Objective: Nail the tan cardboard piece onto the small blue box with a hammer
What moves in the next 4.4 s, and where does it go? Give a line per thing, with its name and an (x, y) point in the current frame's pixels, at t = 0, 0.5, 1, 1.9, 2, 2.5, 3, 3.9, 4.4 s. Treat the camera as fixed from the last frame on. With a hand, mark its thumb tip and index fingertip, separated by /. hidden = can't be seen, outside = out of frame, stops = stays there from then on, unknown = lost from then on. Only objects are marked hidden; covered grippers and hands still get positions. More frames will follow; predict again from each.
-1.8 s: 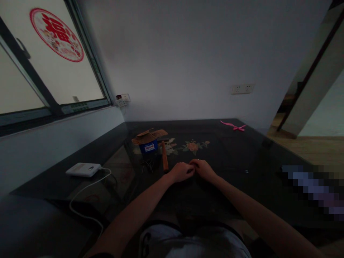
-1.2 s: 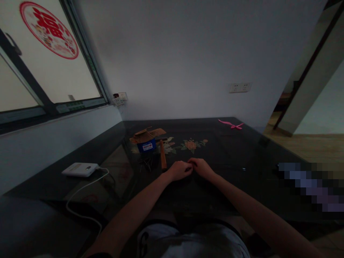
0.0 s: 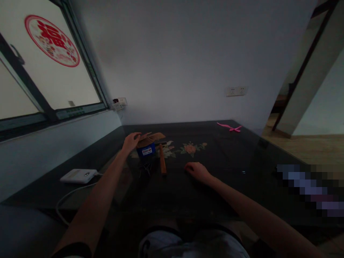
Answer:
small blue box: (146, 150) (148, 150) (150, 150) (185, 163) (185, 163) (186, 161) (178, 162) stops
tan cardboard piece with red label: (149, 138) (150, 140) (152, 140) (188, 150) (188, 150) (187, 149) stops
wooden-handled hammer: (162, 158) (161, 155) (170, 153) (224, 167) (224, 166) (223, 165) stops
left hand: (140, 136)/(142, 134) (147, 152)/(147, 142) (144, 150)/(149, 142) (178, 163)/(185, 153) (178, 162)/(185, 153) (177, 162)/(183, 152) (167, 164)/(168, 152) (173, 192)/(180, 178) (188, 178)/(192, 169)
right hand: (188, 169)/(185, 169) (156, 161)/(161, 155) (170, 157)/(169, 154) (223, 172)/(221, 164) (222, 171)/(220, 163) (204, 156)/(201, 150) (189, 160)/(181, 152) stops

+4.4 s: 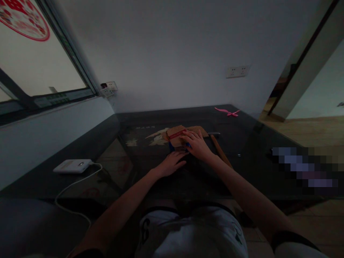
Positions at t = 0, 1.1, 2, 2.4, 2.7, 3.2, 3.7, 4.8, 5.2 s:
left hand: (185, 163)/(189, 155) (179, 170)/(179, 170) (170, 128)/(169, 127) (172, 132)/(172, 131) (172, 132)/(171, 131) (171, 132)/(171, 132) (171, 131)/(172, 130) (169, 129)/(169, 129) (168, 131)/(169, 130)
right hand: (187, 145)/(180, 138) (190, 144)/(182, 139) (184, 146)/(180, 139) (181, 137)/(179, 135) (181, 140)/(181, 132) (180, 139)/(181, 134) (181, 138)/(181, 132) (181, 140)/(180, 125) (182, 140)/(181, 126)

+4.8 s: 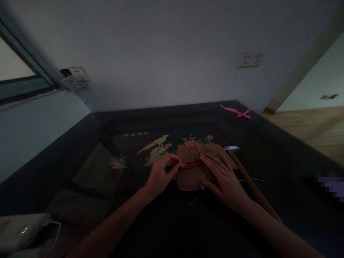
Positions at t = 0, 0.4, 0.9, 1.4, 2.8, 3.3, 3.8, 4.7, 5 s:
wooden-handled hammer: (248, 180) (248, 180) (248, 180) (251, 183) (252, 171) (241, 173) (242, 175) (233, 175) (233, 172)
right hand: (202, 181)/(200, 157) (203, 181)/(200, 158) (249, 174)/(250, 163) (247, 184)/(246, 169) (287, 208)/(267, 182) (262, 212)/(244, 179) (266, 212)/(249, 181) (254, 211)/(238, 182) (255, 209)/(239, 179)

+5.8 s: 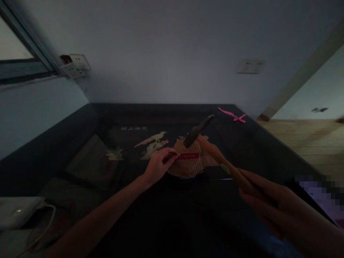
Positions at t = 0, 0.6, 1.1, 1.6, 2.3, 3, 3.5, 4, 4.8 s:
wooden-handled hammer: (227, 165) (218, 164) (216, 165) (213, 171) (216, 167) (218, 167) (220, 167) (218, 144) (211, 144)
right hand: (239, 196)/(230, 172) (233, 193)/(218, 172) (232, 197)/(217, 171) (229, 197)/(213, 175) (232, 196)/(216, 173) unknown

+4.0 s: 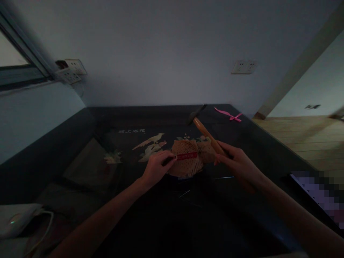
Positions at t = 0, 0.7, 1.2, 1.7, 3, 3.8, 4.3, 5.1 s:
wooden-handled hammer: (214, 143) (207, 144) (196, 144) (195, 145) hidden (206, 162) stops
right hand: (215, 154)/(210, 142) (207, 156)/(201, 143) (196, 155)/(190, 143) (195, 156)/(190, 144) unknown

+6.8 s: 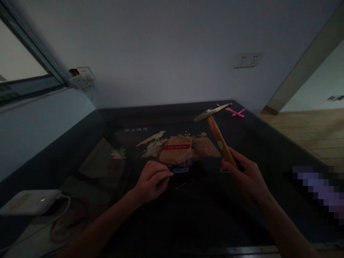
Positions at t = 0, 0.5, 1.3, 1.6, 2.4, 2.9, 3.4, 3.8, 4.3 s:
wooden-handled hammer: (223, 147) (227, 152) (222, 148) (219, 144) (188, 147) (188, 148) (187, 148) (188, 148) (208, 147)
small metal nail: hidden hidden (174, 129) (173, 138) (172, 150) stops
left hand: (167, 177)/(172, 175) (193, 201)/(193, 195) (172, 133)/(172, 130) (172, 141)/(171, 139) (171, 150)/(170, 148) (172, 151)/(171, 145) (171, 152)/(171, 150) stops
right hand: (223, 161)/(222, 147) (226, 167)/(226, 152) (221, 164)/(220, 148) (220, 162)/(219, 146) (188, 159)/(184, 146) (188, 161)/(185, 147) (188, 161)/(184, 148) (189, 161)/(184, 146) (222, 173)/(209, 151)

